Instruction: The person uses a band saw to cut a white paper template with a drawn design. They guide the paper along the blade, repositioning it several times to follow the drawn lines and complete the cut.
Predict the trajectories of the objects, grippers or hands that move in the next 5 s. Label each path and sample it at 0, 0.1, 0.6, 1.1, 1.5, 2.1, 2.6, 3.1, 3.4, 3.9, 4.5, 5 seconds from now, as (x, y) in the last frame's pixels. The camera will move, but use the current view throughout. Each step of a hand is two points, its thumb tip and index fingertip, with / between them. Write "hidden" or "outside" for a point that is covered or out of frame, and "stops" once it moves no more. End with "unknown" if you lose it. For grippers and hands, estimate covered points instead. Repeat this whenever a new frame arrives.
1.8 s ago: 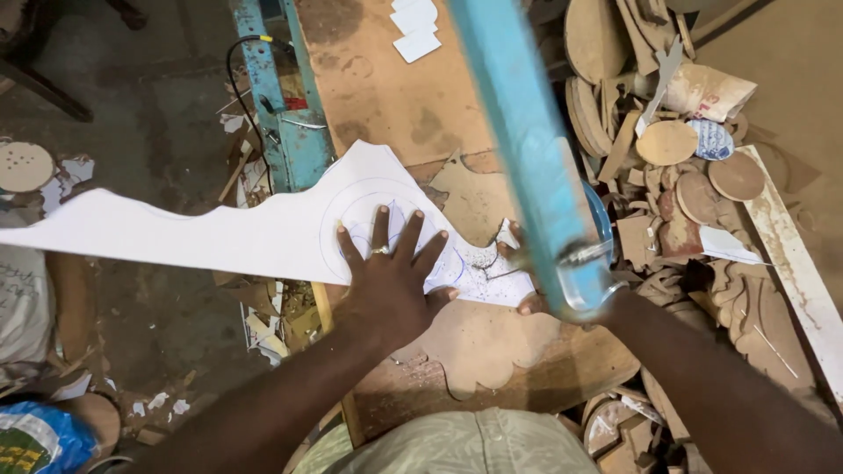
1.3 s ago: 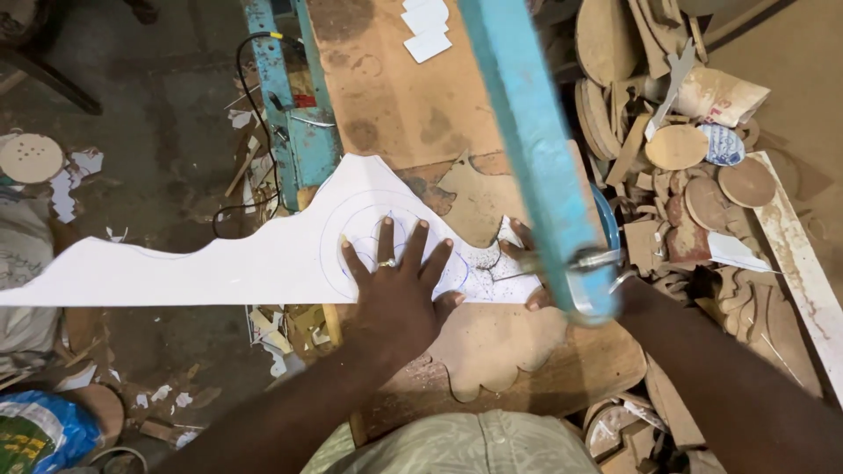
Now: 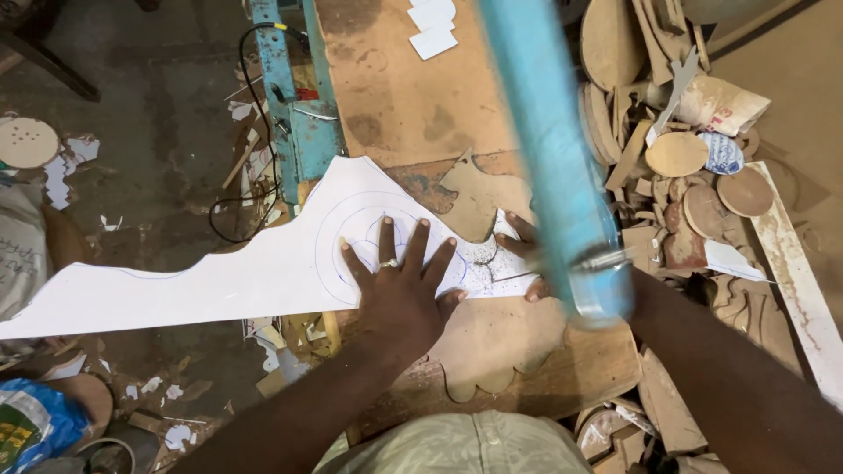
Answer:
long white template with blue drawn design: (300, 267) (300, 265) (299, 265) (301, 279) (300, 286) (298, 280) (301, 272) (302, 262) (304, 256) (306, 239) (308, 235) (310, 228)
left hand: (459, 293)/(448, 241) (457, 292)/(449, 237) (460, 289)/(450, 237) (460, 297)/(452, 247) (461, 303)/(452, 253) (464, 296)/(455, 247) (462, 294)/(456, 246) (463, 290)/(460, 240) (464, 287)/(461, 240) (468, 283)/(465, 236) stops
right hand: (574, 241)/(524, 219) (564, 240)/(518, 218) (574, 236)/(508, 218) (553, 268)/(517, 213) (556, 282)/(529, 215) (570, 204)/(509, 220) (571, 237)/(524, 216) (575, 261)/(534, 215) (590, 246)/(531, 223) (583, 205)/(516, 219) (529, 300)/(510, 251) (534, 299)/(518, 237)

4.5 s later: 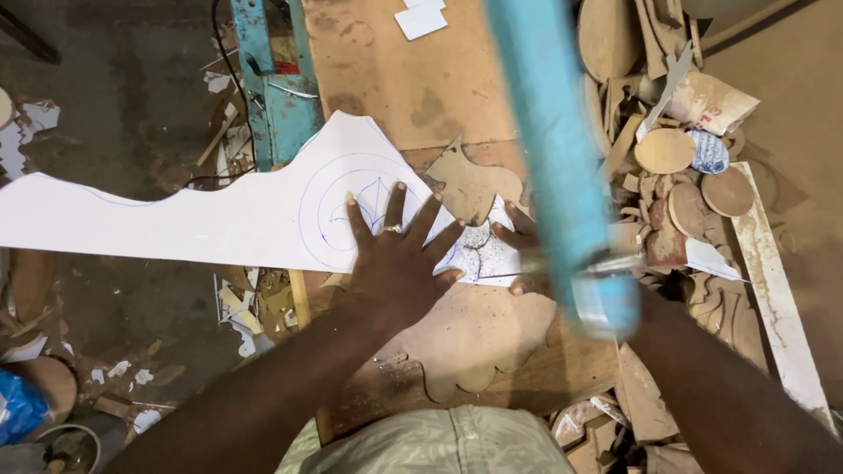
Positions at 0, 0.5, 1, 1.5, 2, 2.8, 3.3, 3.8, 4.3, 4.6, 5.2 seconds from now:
long white template with blue drawn design: (290, 219) (292, 211) (295, 204) (295, 193) (288, 206) (309, 205) (307, 199) (307, 202) (311, 199) (313, 196) (333, 196)
small white offcut piece: hidden hidden hidden (507, 276) (517, 354) (522, 327) (532, 327) (551, 338) (667, 334) hidden hidden
left hand: (458, 272)/(460, 220) (462, 271)/(461, 222) (465, 269)/(466, 219) (454, 280)/(459, 227) (423, 321)/(435, 267) (394, 338)/(418, 315) (394, 338)/(418, 315) (397, 340)/(421, 314) (396, 339)/(423, 322) (395, 332)/(418, 303) (404, 369)/(403, 308)
right hand: (520, 294)/(501, 242) (525, 293)/(511, 229) (517, 312)/(511, 258) (511, 318)/(523, 265) (511, 392)/(536, 335) (602, 329)/(632, 295) (515, 390)/(512, 356) (540, 392)/(545, 368) (593, 341)/(612, 315) (463, 364)/(456, 343) (438, 338)/(425, 325)

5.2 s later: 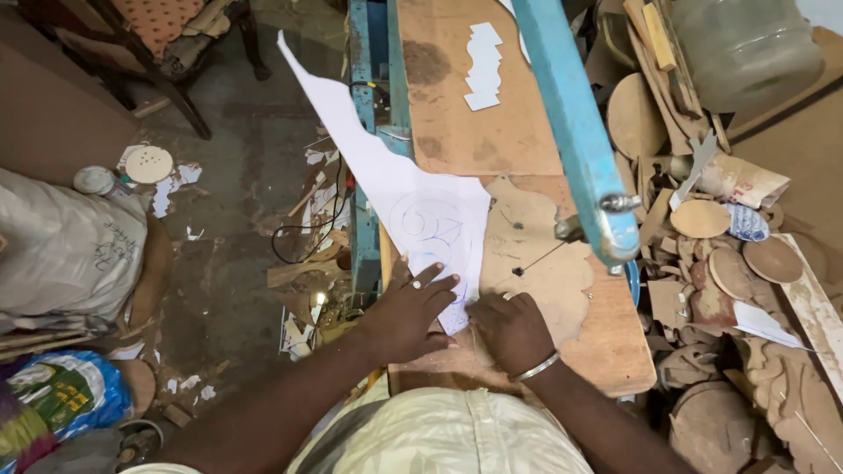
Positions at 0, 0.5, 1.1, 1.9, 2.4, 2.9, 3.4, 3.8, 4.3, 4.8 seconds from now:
left hand: (449, 345)/(451, 294) (448, 348)/(451, 298) (446, 347)/(449, 298) (450, 346)/(452, 293) (450, 347)/(458, 291) (449, 346)/(451, 295) (447, 344)/(456, 307) (441, 375)/(460, 361) (433, 361)/(443, 308) (430, 353)/(437, 308)
right hand: (479, 324)/(469, 311) (475, 317)/(476, 314) (468, 317)/(476, 313) (475, 319)/(475, 315) (474, 321)/(474, 309) (473, 330)/(472, 316) (488, 326)/(490, 318) (488, 333)/(483, 310) (487, 339)/(478, 318) (456, 354)/(465, 304)

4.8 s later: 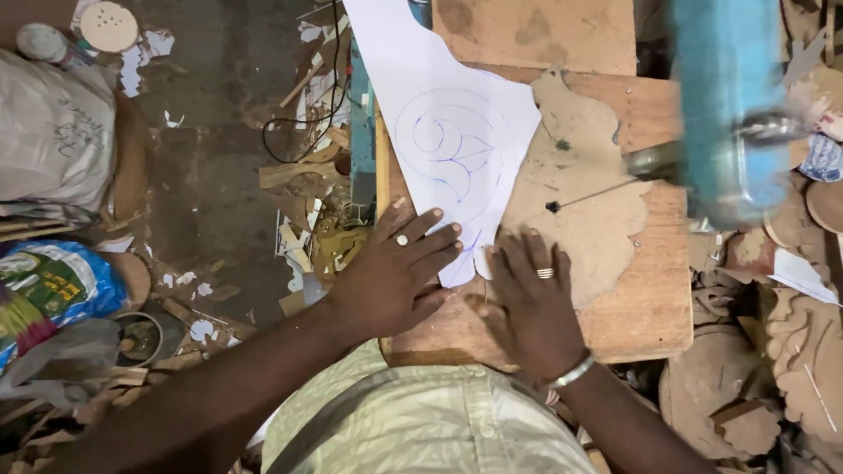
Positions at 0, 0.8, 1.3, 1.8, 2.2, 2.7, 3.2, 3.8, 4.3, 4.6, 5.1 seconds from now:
long white template with blue drawn design: (437, 105) (435, 101) (429, 74) (449, 37) (484, 41) (499, 50) (509, 40) (537, 69) (533, 41) (550, 46) (555, 55)
left hand: (445, 299)/(456, 247) (457, 281)/(462, 223) (479, 175)/(483, 133) (497, 133)/(500, 90) (522, 139)/(531, 97) (529, 152)/(525, 102) (560, 150)/(552, 93) (536, 27)/(481, 16) (547, 109)/(509, 55) (556, 134)/(516, 74) (530, 185)/(538, 122)
right hand: (474, 303)/(491, 247) (488, 301)/(496, 255) (533, 315)/(543, 275) (561, 301)/(567, 264) (573, 226)/(574, 190) (565, 220)/(568, 204) (563, 218)/(565, 206) (567, 223)/(564, 209) (576, 220)/(578, 198) (570, 224)/(585, 194) (568, 227)/(574, 221)

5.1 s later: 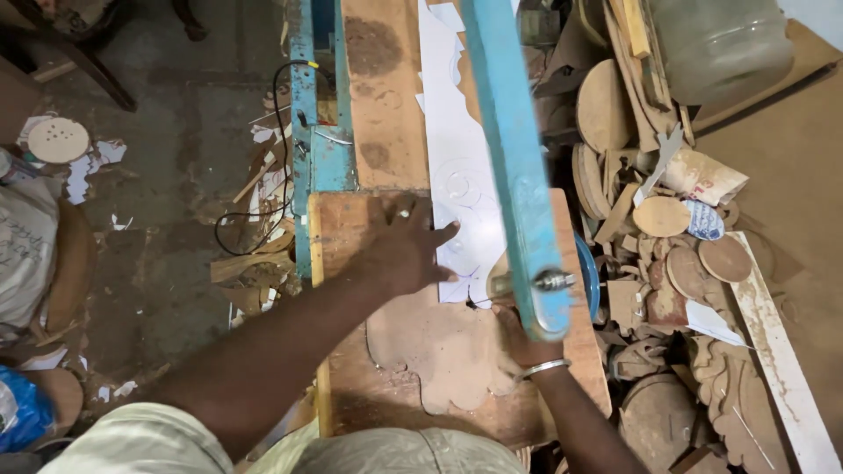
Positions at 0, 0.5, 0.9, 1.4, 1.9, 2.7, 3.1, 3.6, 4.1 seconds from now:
long white template with blue drawn design: (464, 169) (468, 180) (468, 184) (471, 185) (473, 187) (483, 191) (478, 199) (482, 194) (483, 188)
left hand: (452, 280)/(454, 224) (450, 310)/(455, 249) (447, 310)/(453, 250) (451, 310)/(458, 249) (450, 309)/(460, 249) (451, 304)/(464, 249) (451, 305)/(466, 248) (454, 292)/(471, 238) (454, 278)/(464, 229)
right hand: (498, 308)/(502, 301) (497, 326)/(501, 316) (488, 331)/(498, 317) (488, 327)/(496, 320) (486, 330)/(497, 320) (485, 327)/(496, 321) (484, 326)/(495, 324) (490, 321)/(505, 327) (491, 306)/(501, 295)

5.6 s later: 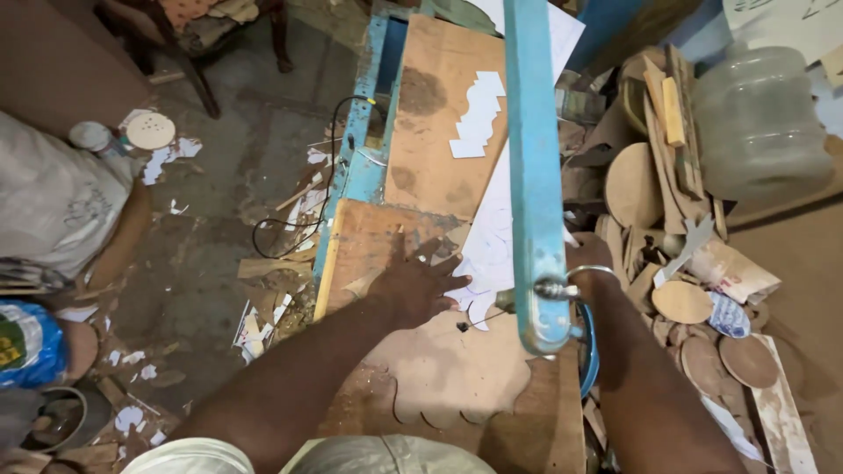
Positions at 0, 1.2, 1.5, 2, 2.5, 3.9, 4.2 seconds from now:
long white template with blue drawn design: (495, 226) outside outside outside (678, 397) (482, 269) (475, 268)
left hand: (455, 307)/(468, 280) outside outside outside (392, 401)/(390, 408) (426, 320)/(436, 285) (425, 321)/(436, 288)
right hand: (551, 243)/(567, 240) outside outside outside outside/(678, 468) (563, 298)/(554, 286) (441, 364)/(431, 355)

